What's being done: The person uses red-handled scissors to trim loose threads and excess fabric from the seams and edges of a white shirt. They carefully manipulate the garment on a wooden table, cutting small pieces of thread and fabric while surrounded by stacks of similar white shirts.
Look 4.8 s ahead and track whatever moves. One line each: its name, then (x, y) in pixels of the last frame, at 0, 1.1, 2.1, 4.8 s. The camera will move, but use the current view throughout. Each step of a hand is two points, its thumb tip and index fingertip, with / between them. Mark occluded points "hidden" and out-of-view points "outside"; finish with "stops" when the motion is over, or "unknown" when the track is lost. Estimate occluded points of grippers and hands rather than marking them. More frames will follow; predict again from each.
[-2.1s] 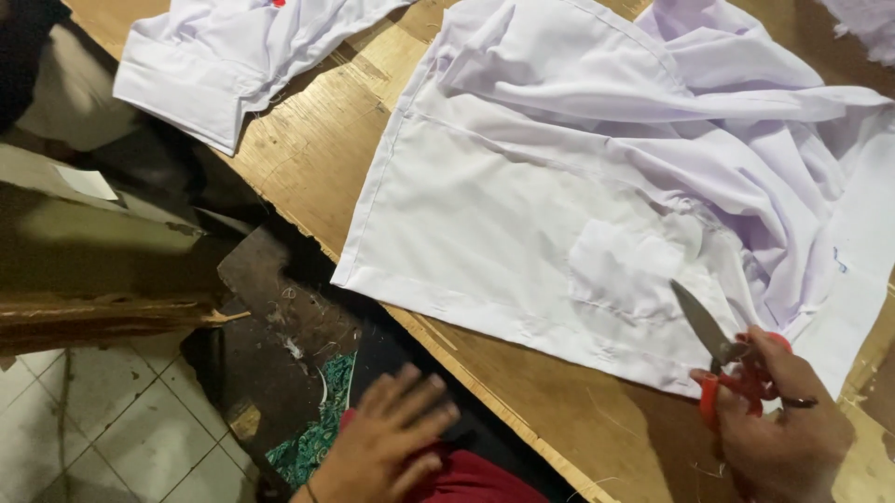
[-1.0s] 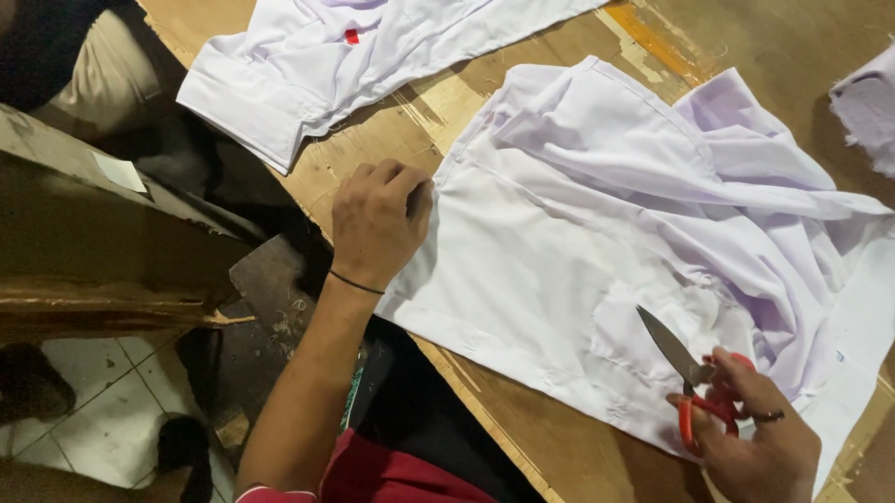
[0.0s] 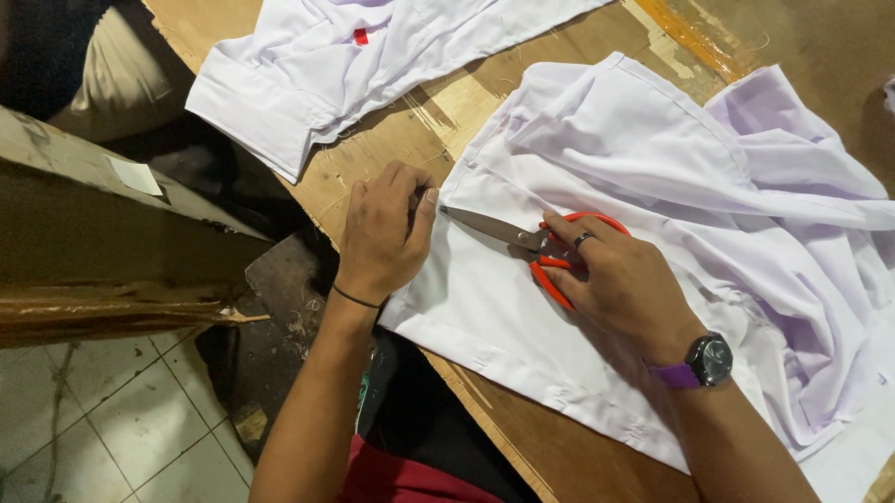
red-handled scissors: (545, 247) (888, 446) outside hidden
white shirt with blue collar label: (664, 258) (676, 264) (653, 256) (709, 280)
left hand: (432, 192)/(430, 195) (387, 386)/(368, 343) (457, 200)/(450, 198) (423, 175)/(428, 176)
right hand: (550, 270)/(548, 215) (834, 457)/(884, 406) (841, 498)/(808, 501) unknown

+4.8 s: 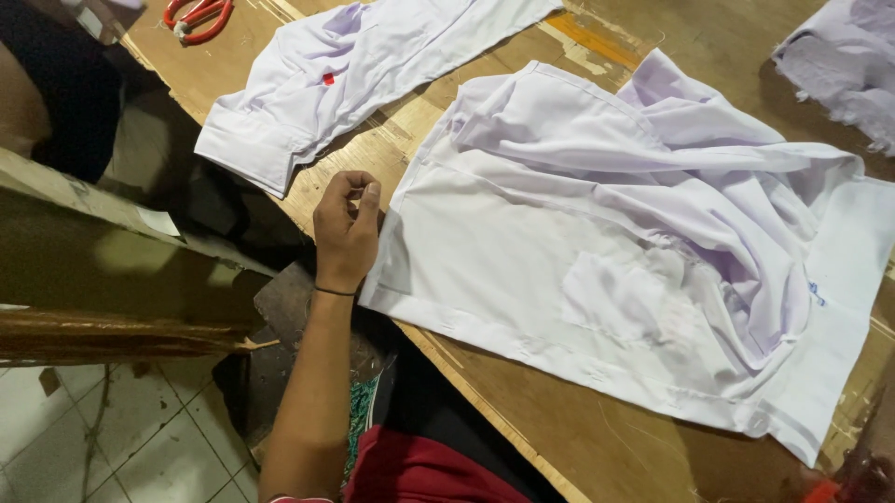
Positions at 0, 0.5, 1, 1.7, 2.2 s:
white shirt with blue collar label: (629, 245) (623, 248) (611, 249) (582, 258) (569, 282)
left hand: (369, 185)/(374, 186) (366, 313)/(392, 280) (357, 319)/(372, 308) (340, 328)/(353, 330) (312, 341)/(326, 342)

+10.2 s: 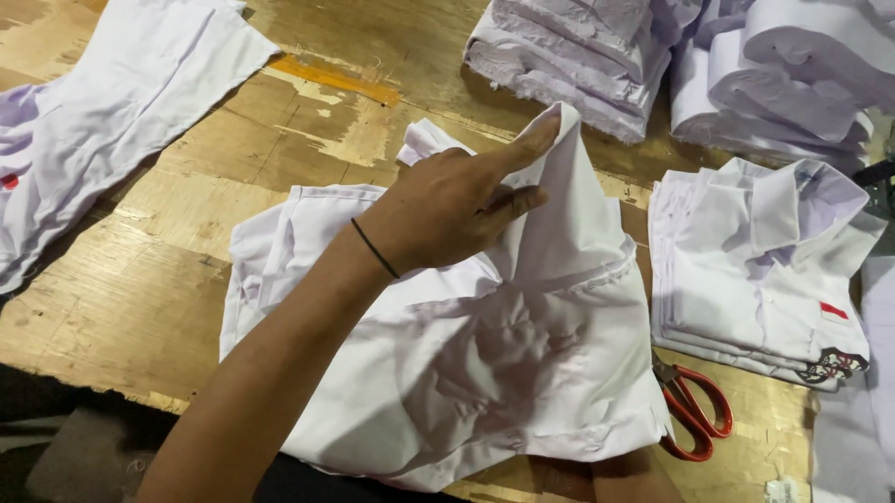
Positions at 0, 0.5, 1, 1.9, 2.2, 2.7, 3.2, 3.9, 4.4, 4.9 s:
red-handled scissors: (678, 391) (678, 391) (678, 391) (681, 372) (691, 389) (732, 434) (785, 463) (781, 472) (766, 452) (771, 453)
white shirt with blue collar label: (454, 321) (458, 315) (462, 305) (443, 310) (437, 303) (440, 294) (484, 313) (449, 308) (386, 270) (383, 232)
left hand: (538, 200)/(554, 118) (483, 191)/(513, 143) (407, 267)/(429, 259) (526, 311)/(531, 306) (527, 326)/(525, 327) (526, 305)/(523, 307) (531, 296)/(527, 308) (399, 350)/(363, 286) (286, 228)/(295, 177) (381, 156)/(353, 133)

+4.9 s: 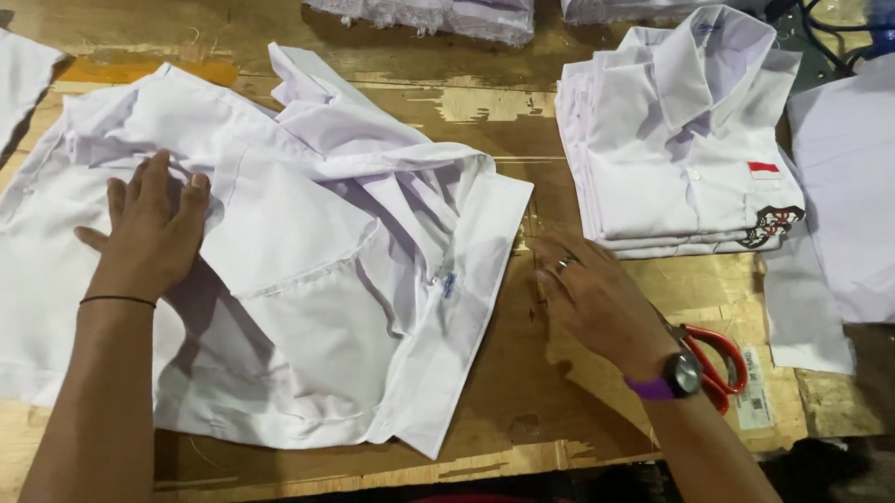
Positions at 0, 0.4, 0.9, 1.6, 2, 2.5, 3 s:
white shirt with blue collar label: (252, 258) (244, 251) (239, 272) (312, 309) (324, 294) (371, 240) (399, 231)
left hand: (197, 180)/(166, 158) (194, 154)/(193, 127) (279, 368)/(260, 298) (315, 457)/(278, 400) outside (185, 459)/(149, 474) (24, 368)/(36, 370)
right hand: (542, 279)/(535, 245) (469, 371)/(468, 326) (481, 318)/(488, 288) (529, 392)/(537, 390) (519, 114)/(516, 129) (338, 40)/(350, 16) (420, 78)/(421, 58)

